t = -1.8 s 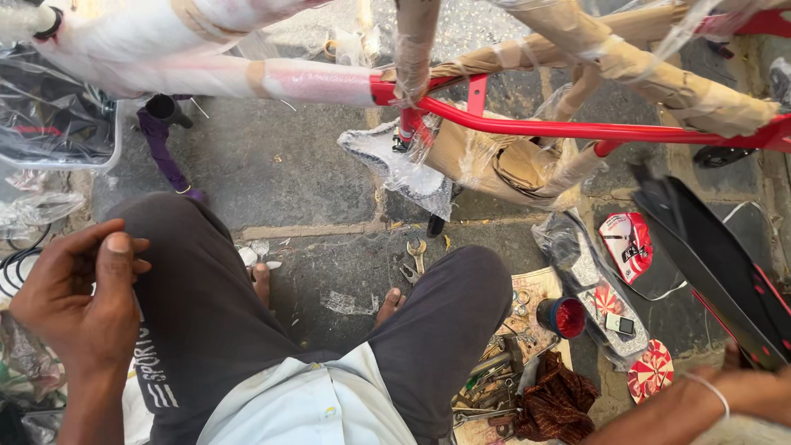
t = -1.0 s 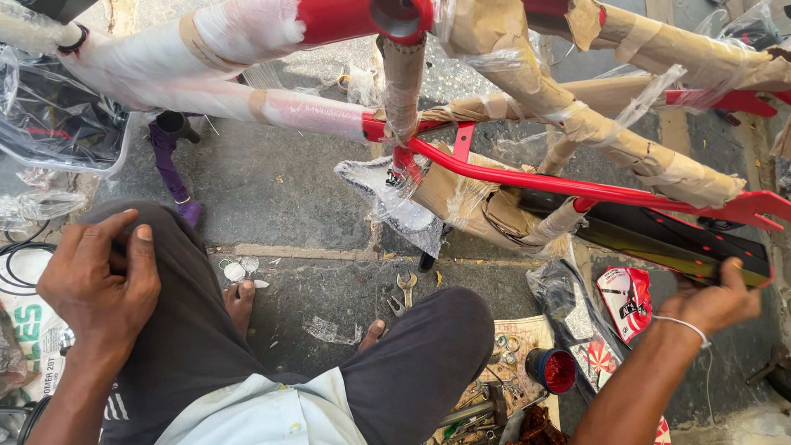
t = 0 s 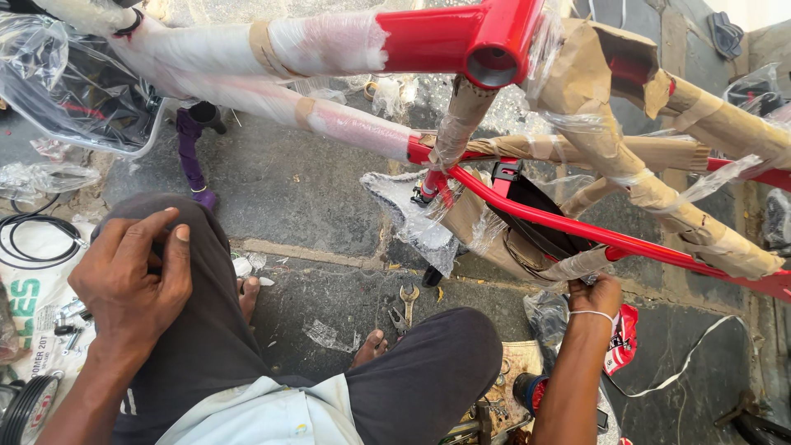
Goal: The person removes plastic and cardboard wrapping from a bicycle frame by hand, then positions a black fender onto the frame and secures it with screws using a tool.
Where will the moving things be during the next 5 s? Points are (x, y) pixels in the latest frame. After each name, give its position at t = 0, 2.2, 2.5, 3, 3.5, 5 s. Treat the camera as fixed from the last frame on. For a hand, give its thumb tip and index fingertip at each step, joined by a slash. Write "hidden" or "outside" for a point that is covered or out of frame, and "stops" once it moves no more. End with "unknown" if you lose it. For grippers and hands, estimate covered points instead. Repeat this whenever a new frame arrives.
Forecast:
black plastic fender: (541, 213) hidden (541, 234) stops
black brake caliper: hidden outside (204, 398) (322, 350) (350, 341) (347, 339)
left hand: (181, 229)/(172, 219) outside (174, 409)/(151, 370) (321, 373)/(328, 346) (339, 386)/(347, 359) (330, 386)/(345, 358)
right hand: (595, 269)/(596, 257) (244, 327)/(255, 280) (245, 428)/(223, 394) (351, 394)/(358, 376) (364, 375)/(361, 372) (350, 380)/(344, 365)

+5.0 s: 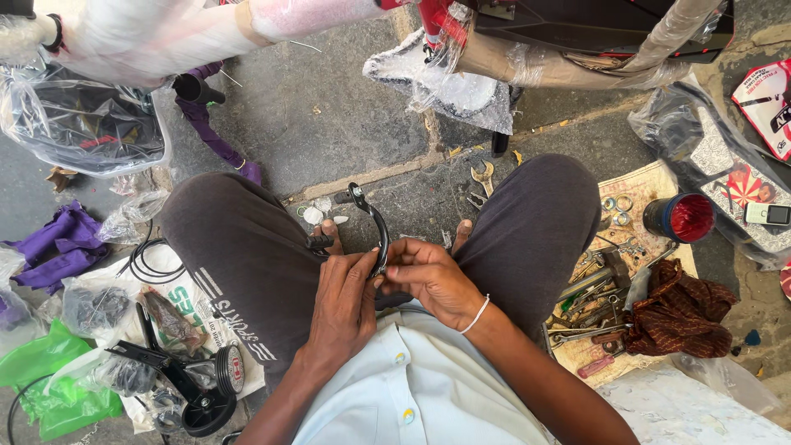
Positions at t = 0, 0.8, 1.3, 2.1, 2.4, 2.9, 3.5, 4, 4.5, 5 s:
black brake caliper: (377, 232) (376, 229) (450, 149) (534, 33) (529, 15) (526, 24) (528, 20) (524, 22) (527, 19) (523, 15)
left hand: (375, 279)/(376, 250) (374, 276)/(370, 247) (409, 146)/(424, 129) (464, 41)/(464, 30) (488, 32)/(488, 6) (490, 12)/outside (489, 1)/outside outside outside outside
right hand: (399, 268)/(387, 257) (406, 255)/(392, 252) (526, 158)/(503, 178) outside outside outside outside stops

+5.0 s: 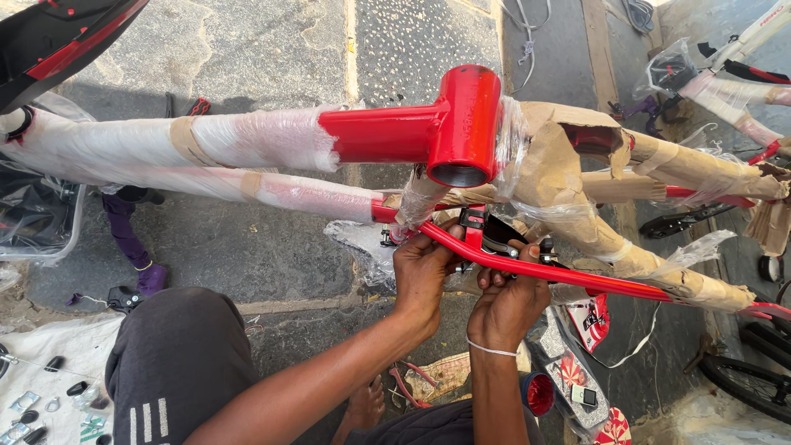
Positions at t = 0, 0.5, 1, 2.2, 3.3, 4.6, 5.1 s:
black brake caliper: (473, 260) (478, 260) (473, 269) (507, 244) (477, 261) stops
left hand: (456, 233)/(461, 231) (454, 250)/(462, 231) (463, 248)/(466, 224) (475, 257)/(470, 215) (473, 254)/(469, 218) (477, 249)/(457, 213) (480, 253)/(466, 219)
right hand: (537, 249)/(513, 248) (541, 248)/(516, 245) (546, 252)/(523, 251) (380, 412)/(371, 403) (488, 219)/(469, 207) (486, 215)/(487, 203) (488, 216)/(489, 203)

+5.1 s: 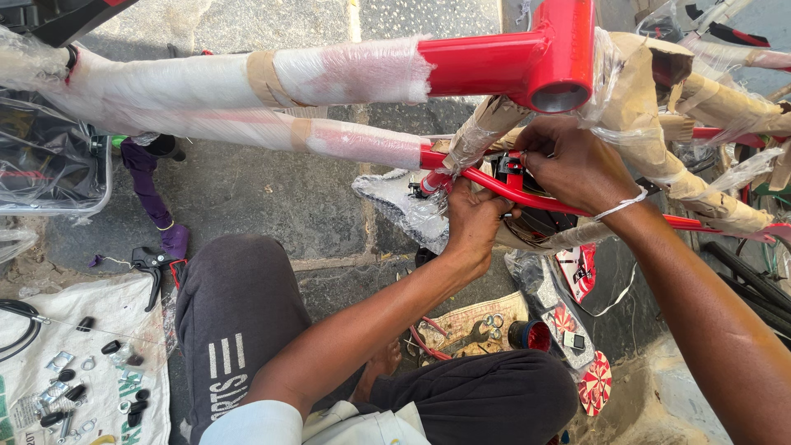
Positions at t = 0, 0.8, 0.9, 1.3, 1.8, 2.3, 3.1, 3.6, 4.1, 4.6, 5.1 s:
black brake caliper: (509, 208) (507, 205) (507, 203) (511, 204) (514, 204) (517, 204) (523, 205) (527, 206) (521, 204) stops
left hand: (512, 199)/(496, 170) (515, 197)/(504, 159) (514, 196)/(504, 159) (517, 198)/(505, 160) (521, 196)/(504, 160) (521, 196)/(503, 158) (521, 199)/(508, 160) stops
right hand: (528, 159)/(524, 150) (522, 167)/(510, 157) (524, 164)/(512, 156) (514, 161)/(506, 150) (522, 160)/(515, 147) (529, 164)/(523, 157) (549, 155)/(512, 147) (556, 165)/(521, 145) (552, 158)/(509, 144) (545, 161)/(510, 154) (513, 171)/(502, 144)

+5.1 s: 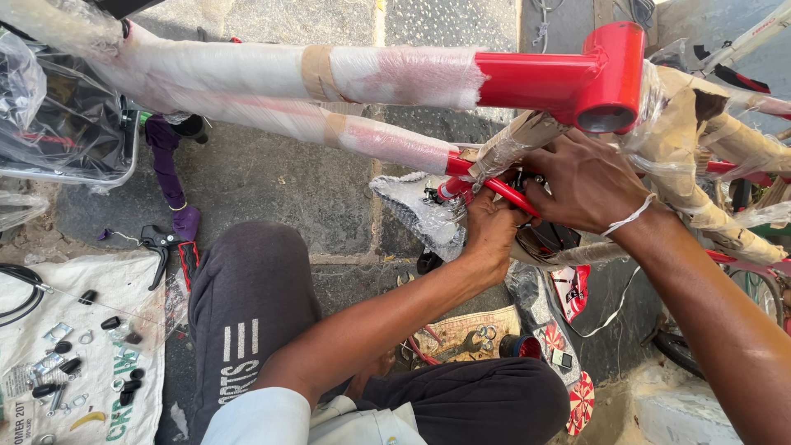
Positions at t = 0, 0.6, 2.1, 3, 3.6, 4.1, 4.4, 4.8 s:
black brake caliper: (526, 220) (525, 221) (518, 224) (518, 224) (511, 221) (500, 205) (484, 207) (459, 199)
left hand: (531, 215)/(523, 176) (522, 213)/(515, 172) (520, 214)/(511, 176) (520, 217)/(511, 172) (512, 216)/(503, 171) (493, 211)/(484, 176) (480, 201)/(480, 199) (458, 195)/(460, 195)
right hand: (530, 184)/(522, 159) (526, 188)/(529, 168) (530, 199)/(532, 169) (530, 198)/(541, 174) (525, 192)/(536, 169) (577, 316)/(585, 310) (467, 366)/(468, 366) (417, 366)/(426, 353)

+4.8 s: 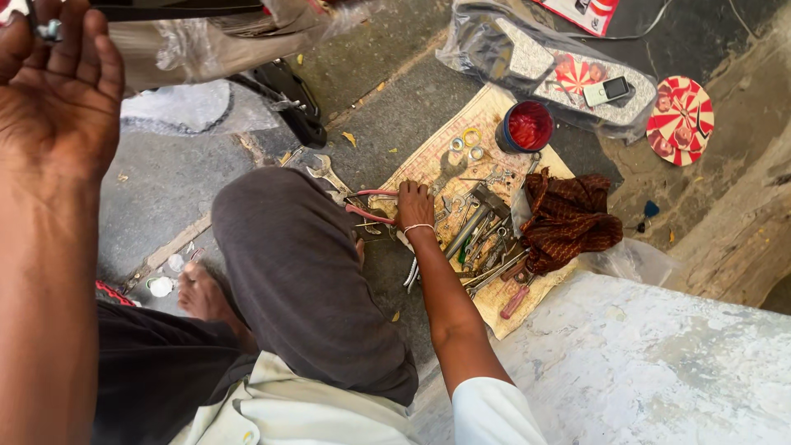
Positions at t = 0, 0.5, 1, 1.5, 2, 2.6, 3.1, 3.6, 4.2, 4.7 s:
black brake caliper: (45, 27) outside outside outside outside outside hidden hidden hidden hidden
small silver open-end wrench: hidden hidden (361, 132) (104, 109) (210, 168) outside outside (1, 53) outside outside
left hand: (18, 25)/(45, 17) outside (24, 12)/outside (47, 20)/outside (84, 9)/outside (98, 9)/(129, 22) (125, 47)/(157, 74) (119, 52)/(153, 54) (108, 52)/(153, 56) (85, 42)/(136, 50)
right hand: (400, 210)/(403, 191) (451, 191)/(446, 195) (376, 172)/(350, 157) (111, 147)/(117, 156) (215, 196)/(216, 198) outside/(22, 72) outside/(8, 171) outside/(22, 98) outside outside/(9, 88)

